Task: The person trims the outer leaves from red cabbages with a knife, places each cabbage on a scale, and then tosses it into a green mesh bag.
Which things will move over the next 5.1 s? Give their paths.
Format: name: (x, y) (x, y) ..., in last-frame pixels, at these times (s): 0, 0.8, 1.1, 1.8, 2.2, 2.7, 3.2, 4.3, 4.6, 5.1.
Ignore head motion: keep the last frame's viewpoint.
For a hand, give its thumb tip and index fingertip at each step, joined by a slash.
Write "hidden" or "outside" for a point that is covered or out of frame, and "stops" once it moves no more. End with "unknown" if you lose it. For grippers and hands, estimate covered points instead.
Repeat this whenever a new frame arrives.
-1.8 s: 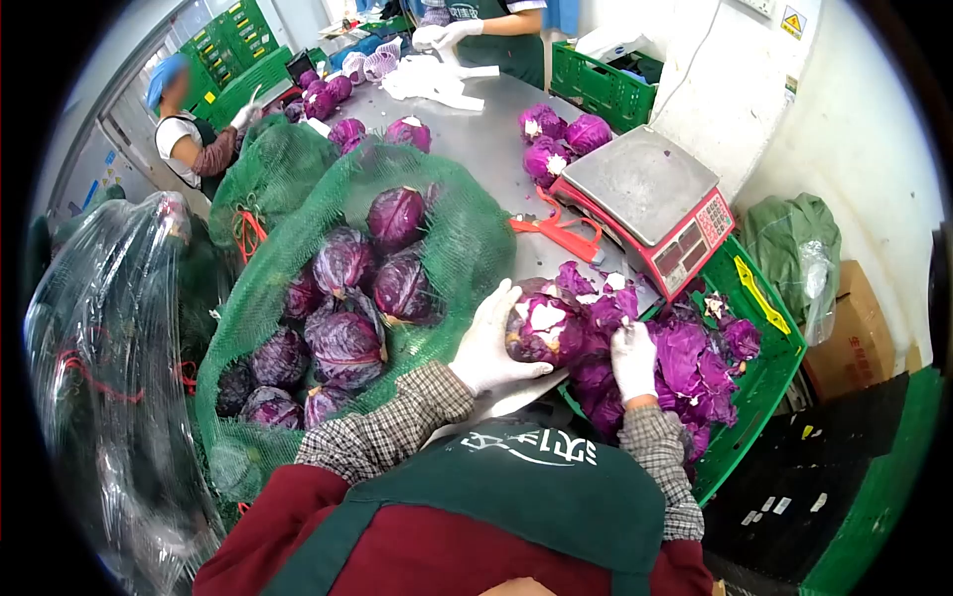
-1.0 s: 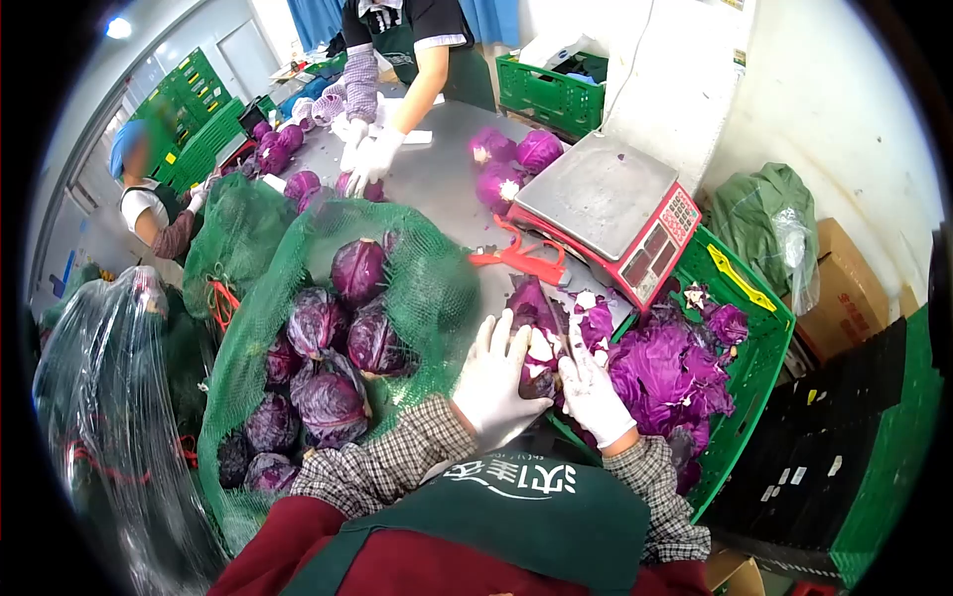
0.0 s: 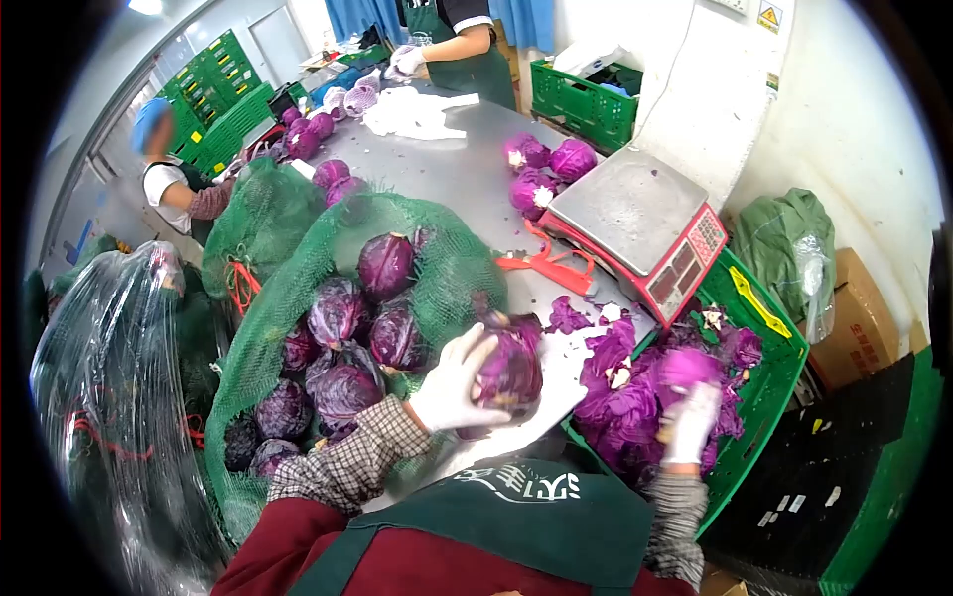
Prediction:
red cabbage: (505, 371) (532, 368) (514, 382) (520, 388) (531, 365) (537, 370) (516, 376) (495, 396) (520, 371) (523, 379)
curved knife: (677, 405) (598, 346) (736, 375) (663, 366) (616, 365) (570, 354) (571, 338) (583, 355) (587, 361) (578, 341)
left hand: (500, 419)/(495, 337) (538, 417)/(513, 335) (507, 427)/(495, 353) (509, 434)/(506, 366) (536, 419)/(501, 341) (535, 417)/(535, 334) (508, 427)/(494, 346) (483, 435)/(481, 363) (518, 357)/(488, 319) (516, 384)/(504, 340)
right hand: (693, 381)/(703, 372) (585, 375)/(592, 365) (703, 389)/(714, 379) (655, 373)/(660, 363) (598, 390)/(615, 365) (566, 384)/(575, 354) (562, 353)/(572, 340) (617, 347)/(625, 344) (580, 379)/(592, 346) (572, 381)/(573, 360)

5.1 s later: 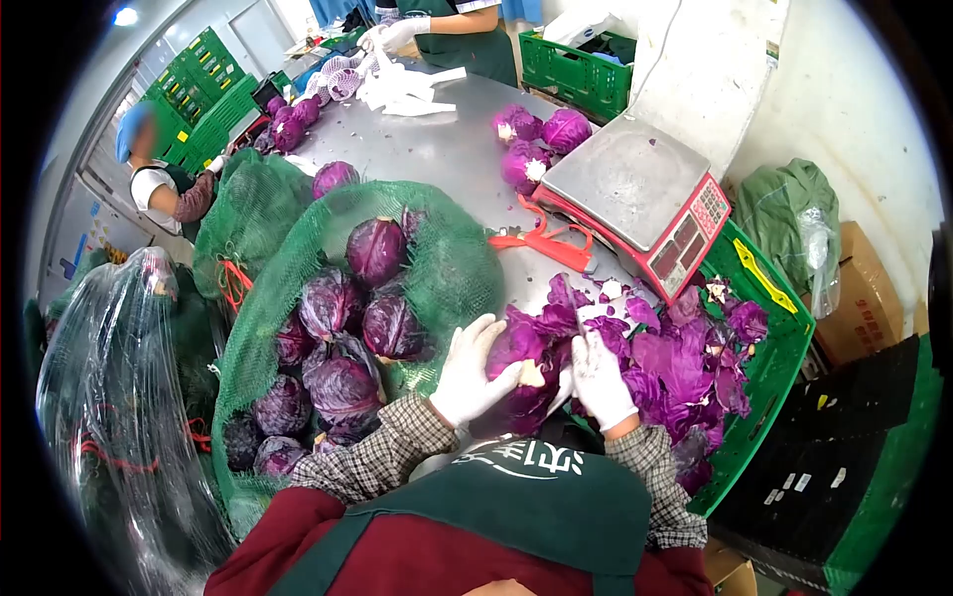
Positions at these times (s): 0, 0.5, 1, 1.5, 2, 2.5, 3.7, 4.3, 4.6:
red cabbage: (520, 365) (495, 370) (509, 382) (522, 365) (520, 346) (480, 379) (522, 375) (462, 386) (513, 378)
curved knife: (578, 322) (695, 321) (571, 308) (571, 350) (539, 344) (591, 332) (569, 318) hidden hidden
left hand: (513, 371)/(498, 325) (476, 391)/(468, 339) (498, 405)/(498, 353) (522, 369)/(495, 318) (544, 368)/(511, 319) (465, 405)/(450, 351) (522, 417)/(499, 341) (474, 407)/(432, 329) (519, 405)/(479, 322)
right hand: (572, 365)/(573, 342) (662, 343)/(669, 324) (574, 351)/(582, 339) (566, 384)/(574, 352) (551, 393)/(554, 373) (577, 390)/(582, 364) (553, 343)/(565, 329) (610, 342)/(621, 332) (559, 379)/(584, 329)

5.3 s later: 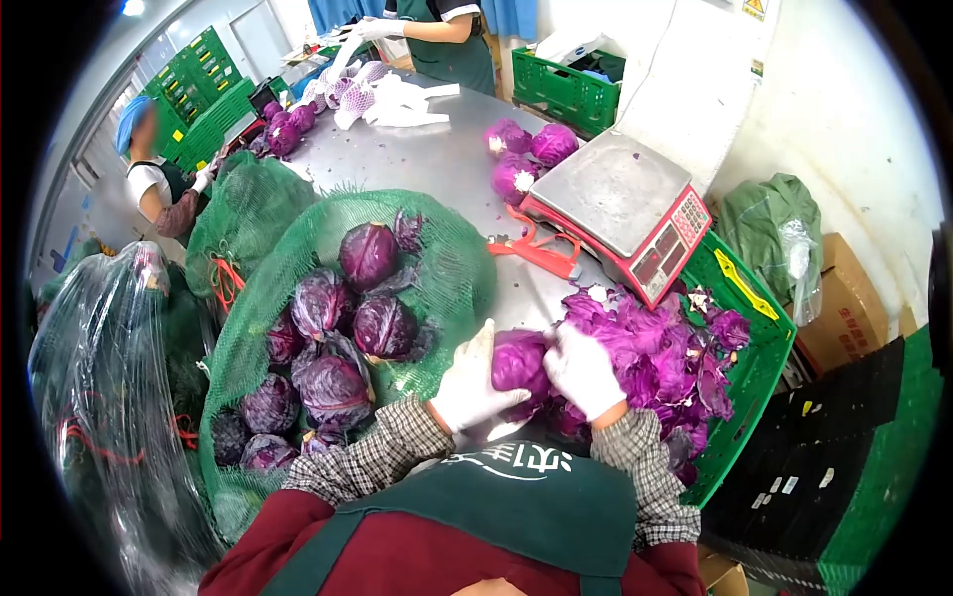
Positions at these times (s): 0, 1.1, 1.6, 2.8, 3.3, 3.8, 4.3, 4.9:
red cabbage: (520, 370) (453, 365) (443, 311) (494, 346) (490, 345) (495, 345) (487, 346) (350, 159)
curved knife: hidden hidden (528, 360) (513, 332) (500, 338) (609, 313) (548, 321) (529, 339)
left hand: (523, 403)/(489, 325) (432, 363)/(442, 342) (400, 306)/(460, 302) (462, 341)/(508, 342) (458, 340)/(504, 336) (457, 341)/(507, 343) (447, 338)/(495, 340) (342, 160)/(322, 160)
right hand: (557, 352)/(561, 340) (609, 354)/(613, 342) (526, 380)/(527, 364) (529, 366)/(537, 322) (520, 370)/(526, 323) (603, 340)/(608, 312) (529, 365)/(529, 348) (518, 368)/(516, 363)

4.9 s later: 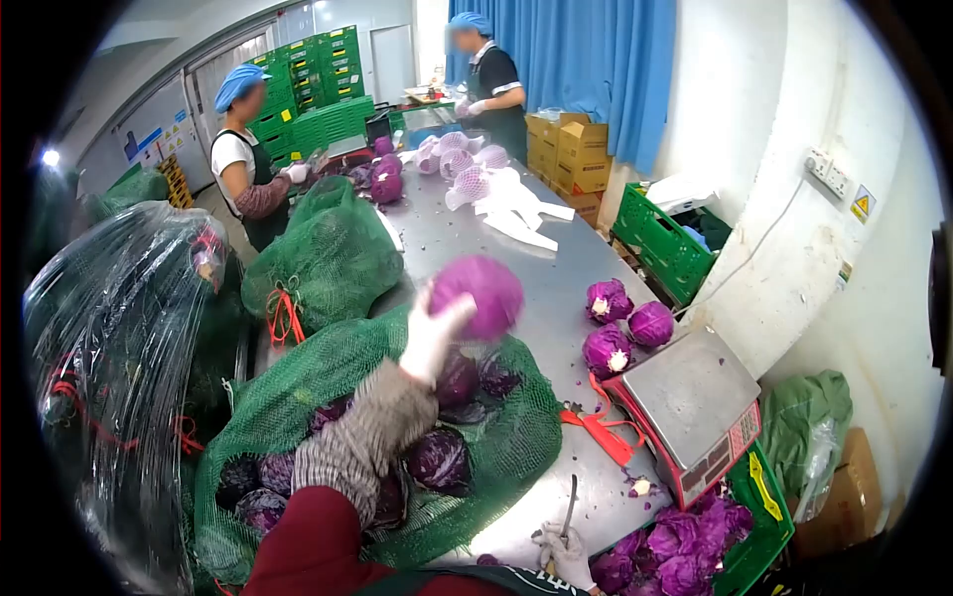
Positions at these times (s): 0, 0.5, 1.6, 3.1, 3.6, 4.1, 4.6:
red cabbage: (476, 298) (418, 290) (422, 275) stops
red cabbage: (375, 393) (375, 393) (383, 383) (582, 493) (579, 514) (579, 508) (592, 513)
curved knife: (569, 511) (571, 513) (591, 534) (610, 569) (640, 539) (598, 548) (618, 543)
left hand: (474, 307)/(442, 276) (425, 272)/(398, 271) (404, 427)/(366, 366) (577, 528)/(563, 480) (586, 572)/(620, 498) (597, 563)/(609, 491) (615, 555)/(613, 491)
right hand: (550, 534)/(549, 527) (549, 537)/(548, 529) (568, 560)/(562, 552) (594, 587)/(590, 575) (611, 567)/(616, 556) (583, 569)/(587, 567) (614, 552)/(614, 554)

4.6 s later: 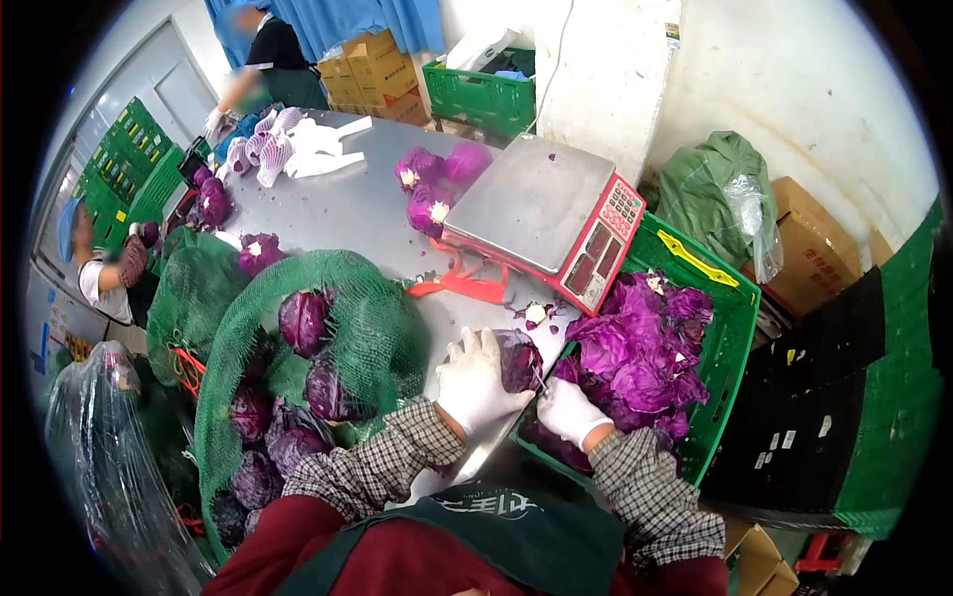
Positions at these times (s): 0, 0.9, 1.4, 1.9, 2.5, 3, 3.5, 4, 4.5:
red cabbage: (508, 365) (462, 405) (449, 393) (513, 394) (523, 395) (489, 407) (473, 396) (472, 402) (474, 405)
curved knife: (538, 381) (517, 362) (693, 319) (552, 359) (553, 340) (586, 367) (597, 355) (508, 369) (519, 387)
left hand: (526, 396)/(479, 331) (471, 451)/(422, 369) (450, 429)/(410, 356) (530, 431)/(494, 352) (540, 436)/(514, 370) (492, 448)/(454, 381) (479, 433)/(434, 367) (482, 461)/(451, 372) (484, 460)/(465, 378)
right hand: (539, 393)/(544, 395) (510, 416)/(513, 388) (667, 349)/(682, 330) (561, 405)/(561, 373) (563, 359)/(564, 350) (572, 395)/(593, 362) (590, 389)/(594, 381) (499, 416)/(508, 396) (520, 405)/(523, 393)

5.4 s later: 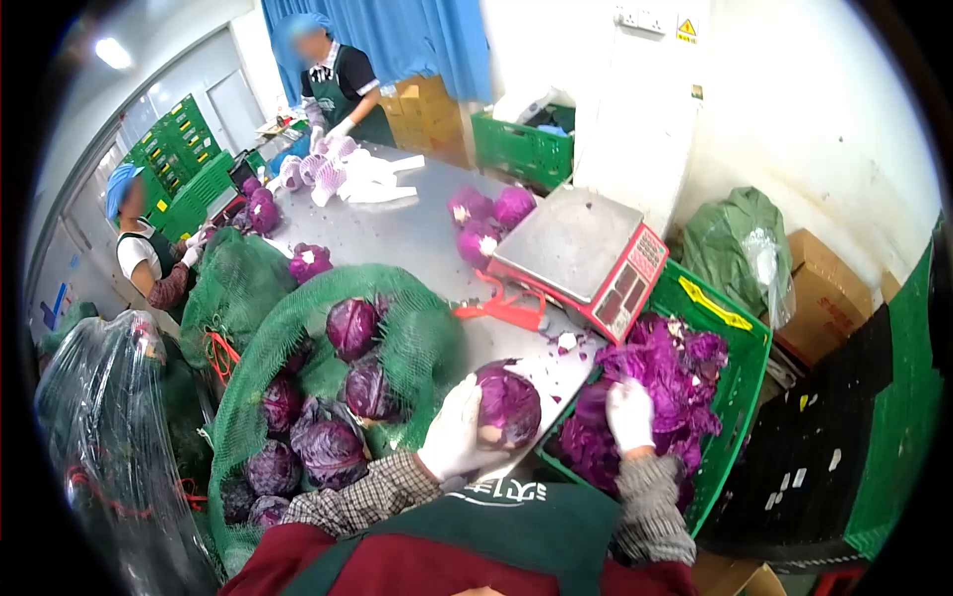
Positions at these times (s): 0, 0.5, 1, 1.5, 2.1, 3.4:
red cabbage: (503, 408) (516, 387) (487, 410) (512, 402) (516, 398) (496, 403)
curved knife: (621, 372) (539, 379) (621, 370) (640, 361) (571, 367) (533, 375)
left hand: (506, 451)/(479, 380) (532, 431)/(496, 353) (475, 454)/(468, 379) (518, 435)/(489, 360) (527, 438)/(493, 361) (507, 439)/(464, 361)
right hand: (615, 383)/(616, 386) (544, 409)/(551, 384) (612, 397)/(607, 392) (621, 391)/(652, 352) (553, 404)/(555, 394) (518, 418)/(527, 389)

